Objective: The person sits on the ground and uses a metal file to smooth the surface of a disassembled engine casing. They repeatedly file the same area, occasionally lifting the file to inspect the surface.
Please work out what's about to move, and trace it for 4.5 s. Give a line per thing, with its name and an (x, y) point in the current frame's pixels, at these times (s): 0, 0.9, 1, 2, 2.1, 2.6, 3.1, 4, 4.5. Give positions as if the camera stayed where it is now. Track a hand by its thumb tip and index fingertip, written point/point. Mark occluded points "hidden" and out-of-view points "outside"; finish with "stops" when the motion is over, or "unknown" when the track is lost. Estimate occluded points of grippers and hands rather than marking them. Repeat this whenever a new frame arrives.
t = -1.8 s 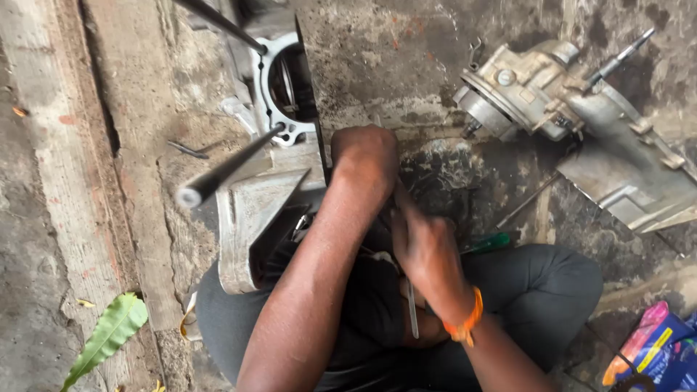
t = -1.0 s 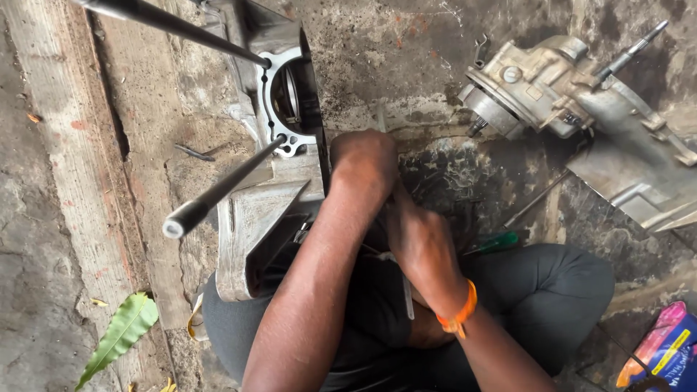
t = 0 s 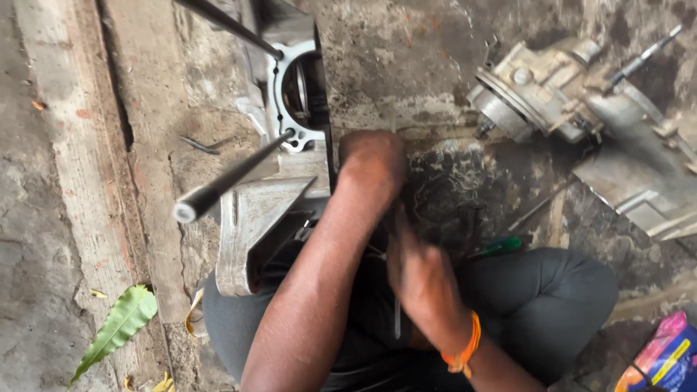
engine casing half with two long studs: (294, 159) (292, 155) (294, 157) (289, 152) (289, 151) (291, 151) (289, 152) (288, 144) (285, 147)
thin green and silver hacksaw blade (file): (396, 231) (399, 207) (400, 233) (405, 224) (406, 222) (406, 210) (400, 226) (407, 218) (404, 211)
right hand: (393, 243)/(402, 202) (397, 219)/(401, 185) (399, 239)/(404, 203) (404, 242)/(408, 206) (404, 233)/(406, 196) (403, 222)/(405, 187) (400, 234)/(402, 200) (401, 232)/(407, 196) (399, 219)/(403, 181)

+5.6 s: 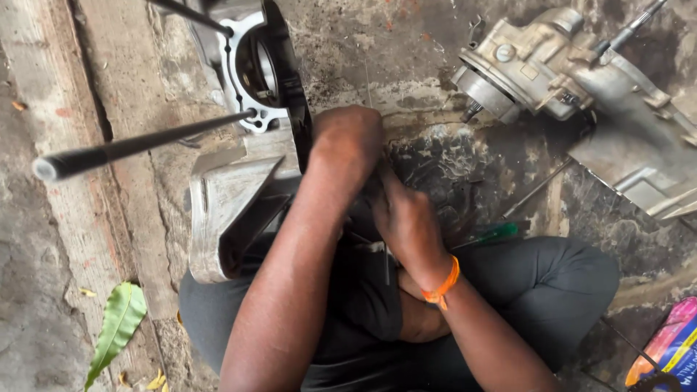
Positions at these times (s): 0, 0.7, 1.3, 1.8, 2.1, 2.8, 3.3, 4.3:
thin green and silver hacksaw blade (file): (378, 176) (379, 179) (380, 184) (385, 197) (380, 184) (383, 185) (384, 208) (454, 220)
right hand: (380, 194)/(378, 151) (380, 200)/(381, 161) (379, 203)/(376, 168) (388, 228)/(389, 189) (382, 207)/(382, 172) (386, 208)/(382, 171) (387, 230)/(390, 200) (445, 242)/(462, 204)

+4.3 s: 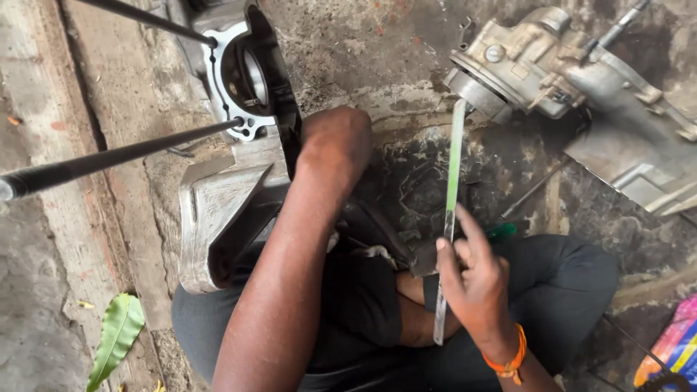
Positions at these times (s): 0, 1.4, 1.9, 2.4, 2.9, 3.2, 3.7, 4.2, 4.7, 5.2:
engine casing half with two long studs: (252, 147) (250, 133) (250, 138) (245, 145) (247, 154) (260, 147) (267, 138) (274, 136) (275, 133) (270, 138)
thin green and silver hacksaw blade (file): (450, 221) (404, 184) (406, 187) (397, 183) (390, 177) (383, 190) (381, 192) (378, 189) (378, 190) (386, 215)
left hand: (353, 136)/(353, 139) (370, 140)/(364, 136) (346, 147)/(346, 148) (353, 156)/(346, 150) (351, 151)/(353, 148) (361, 146)/(360, 145) (365, 145)/(360, 143) (370, 142)/(362, 137) (370, 143)/(359, 132) (370, 135)/(365, 135)
right hand: (441, 243)/(457, 205) (406, 193)/(403, 169) (409, 203)/(410, 163) (402, 201)/(401, 165) (394, 199)/(395, 168) (383, 211)/(383, 181) (383, 204)/(379, 171) (385, 203)/(377, 169) (379, 198)/(379, 167) (381, 220)/(386, 189)

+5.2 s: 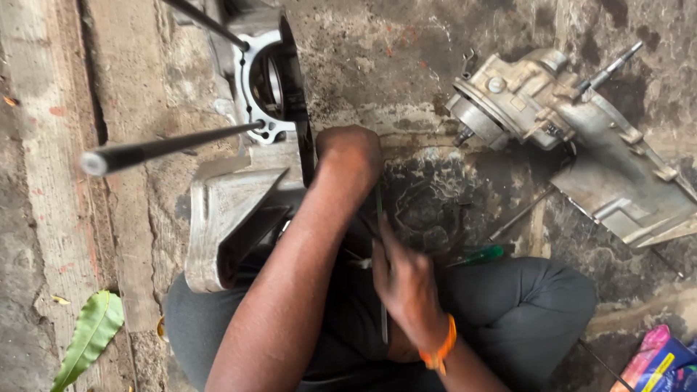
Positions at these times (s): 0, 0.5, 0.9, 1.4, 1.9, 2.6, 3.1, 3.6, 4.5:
engine casing half with two long studs: (268, 150) (269, 148) (272, 148) (277, 142) (272, 148) (268, 147) (273, 141) (274, 138) (264, 135)
thin green and silver hacksaw blade (file): (382, 234) (382, 217) (391, 252) (384, 214) (389, 255) (380, 232) (375, 235) (379, 227) (378, 242)
left hand: (367, 155)/(363, 155) (368, 158)/(359, 157) (366, 158)/(359, 152) (369, 159)/(361, 154) (367, 157)/(360, 153) (364, 158)/(360, 154) (361, 153)/(358, 149) (362, 158)/(354, 154) (361, 128)/(355, 118)
right hand: (378, 239)/(384, 209) (379, 221)/(385, 190) (383, 232)/(383, 202) (374, 209)/(376, 180) (379, 236)/(385, 201) (374, 230)/(379, 196) (376, 254)/(375, 217) (377, 236)/(380, 198) (376, 257)/(381, 217)

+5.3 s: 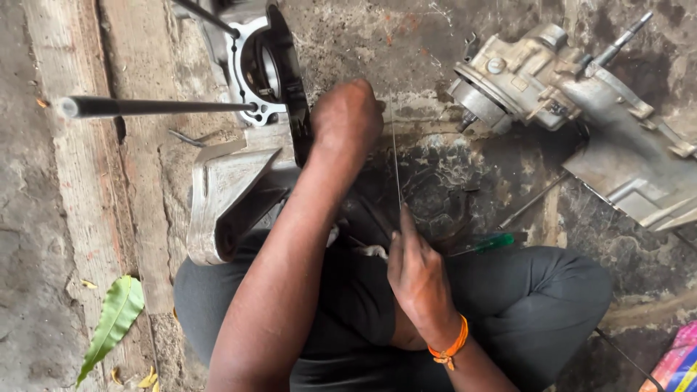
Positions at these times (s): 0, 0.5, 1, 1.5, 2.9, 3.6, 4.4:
thin green and silver hacksaw blade (file): (401, 212) (387, 213) (386, 208) (382, 184) (378, 183) (372, 175) (371, 165)
left hand: (380, 103)/(359, 101) (365, 113)/(360, 102) (366, 114)/(358, 102) (360, 102)/(360, 101) (364, 113)/(361, 106) (360, 140)/(357, 138) (358, 141)/(355, 141)
right hand: (394, 236)/(405, 203) (385, 231)/(393, 198) (385, 223)/(392, 189) (380, 208)/(383, 175) (376, 201)/(378, 172) (380, 202)/(381, 163) (377, 197)/(379, 164)

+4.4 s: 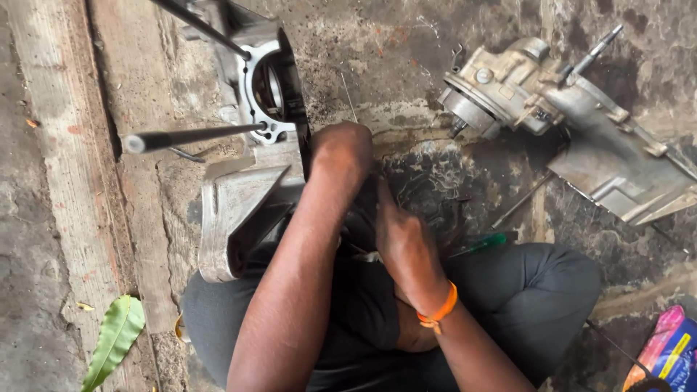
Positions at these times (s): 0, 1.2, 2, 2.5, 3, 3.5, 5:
engine casing half with two long studs: (271, 149) (271, 141) (280, 137) (282, 137) (278, 136) (277, 143) (272, 145)
thin green and silver hacksaw blade (file): (376, 180) (384, 224) (377, 211) (381, 217) (372, 193) (377, 206) (376, 207)
left hand: (357, 154)/(353, 154) (357, 152)/(356, 150) (360, 158)/(356, 151) (364, 153)/(362, 146) (372, 169)/(361, 149) (364, 153)/(361, 151) (359, 150)/(358, 147)
right hand: (383, 210)/(383, 178) (387, 255)/(391, 217) (380, 233)/(378, 199) (382, 229)/(381, 199) (382, 215)/(374, 184) (382, 221)/(373, 190) (386, 232)/(380, 200)

